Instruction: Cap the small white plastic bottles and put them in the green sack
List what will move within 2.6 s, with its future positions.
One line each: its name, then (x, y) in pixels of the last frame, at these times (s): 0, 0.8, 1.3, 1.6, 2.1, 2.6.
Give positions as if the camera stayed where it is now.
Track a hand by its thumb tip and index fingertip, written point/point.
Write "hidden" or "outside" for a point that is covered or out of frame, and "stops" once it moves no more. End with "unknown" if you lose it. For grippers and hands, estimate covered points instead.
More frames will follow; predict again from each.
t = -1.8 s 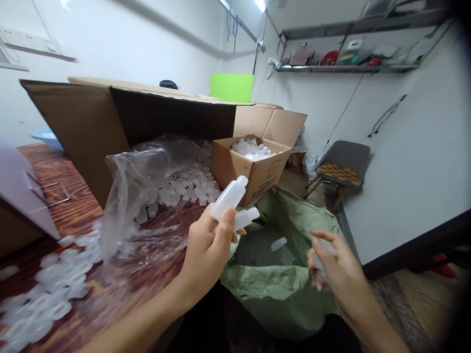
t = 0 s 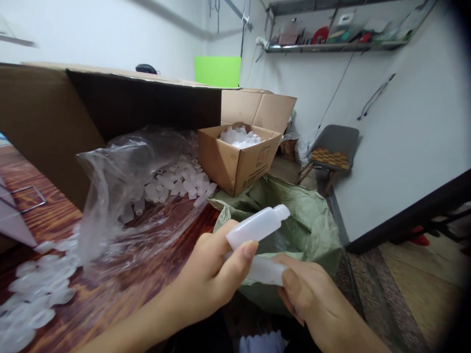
small white plastic bottle: (257, 227) (236, 203) (248, 226) (200, 178) (247, 220) (258, 242)
small white plastic bottle: (263, 272) (239, 242) (259, 275) (292, 207) hidden hidden
translucent bottle cap: hidden (262, 247) (287, 277) hidden hidden hidden
translucent bottle cap: hidden (289, 262) (313, 231) (321, 221) (317, 266) (291, 256)
left hand: (255, 243)/(246, 260) (234, 213)/(236, 235) (247, 245)/(251, 260) (205, 199)/(223, 201) (246, 225)/(253, 230) (242, 231)/(260, 277)
right hand: (284, 270)/(275, 307) (267, 291)/(263, 233) (279, 283)/(276, 272) (298, 221)/(311, 215) (316, 257)/(301, 268) (284, 262)/(284, 249)

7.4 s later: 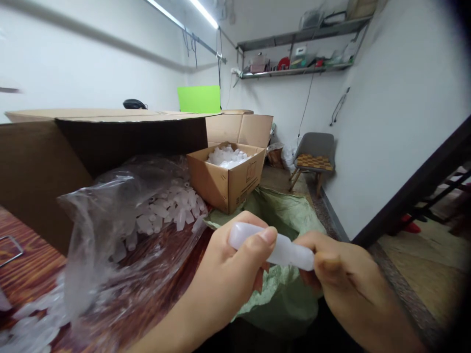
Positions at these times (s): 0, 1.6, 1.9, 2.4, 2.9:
small white plastic bottle: (265, 243) (306, 254) hidden hidden hidden
small white plastic bottle: hidden (233, 249) (206, 212) (237, 239) (236, 242)
translucent bottle cap: (303, 258) (338, 270) hidden hidden hidden
translucent bottle cap: hidden hidden hidden (269, 249) (261, 261)
left hand: (274, 229)/(268, 250) (228, 226)/(237, 223) (200, 199)/(195, 185) (229, 219)/(225, 218) (225, 209)/(223, 220)
right hand: (326, 263)/(303, 283) (311, 233)/(304, 224) (279, 225)/(281, 228) (271, 257)/(263, 239) (259, 267)/(253, 265)

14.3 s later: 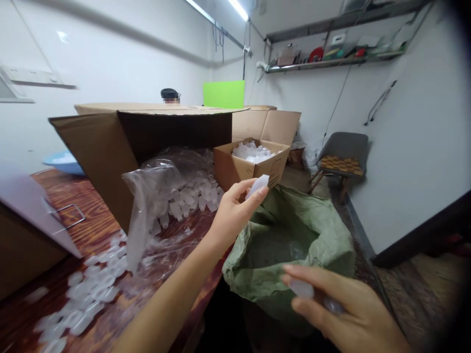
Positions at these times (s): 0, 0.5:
small white plastic bottle: (257, 188) (279, 205)
translucent bottle cap: (300, 287) (309, 228)
left hand: (265, 188)/(265, 184) (282, 200)/(272, 190)
right hand: (290, 301)/(282, 280) (301, 227)/(308, 219)

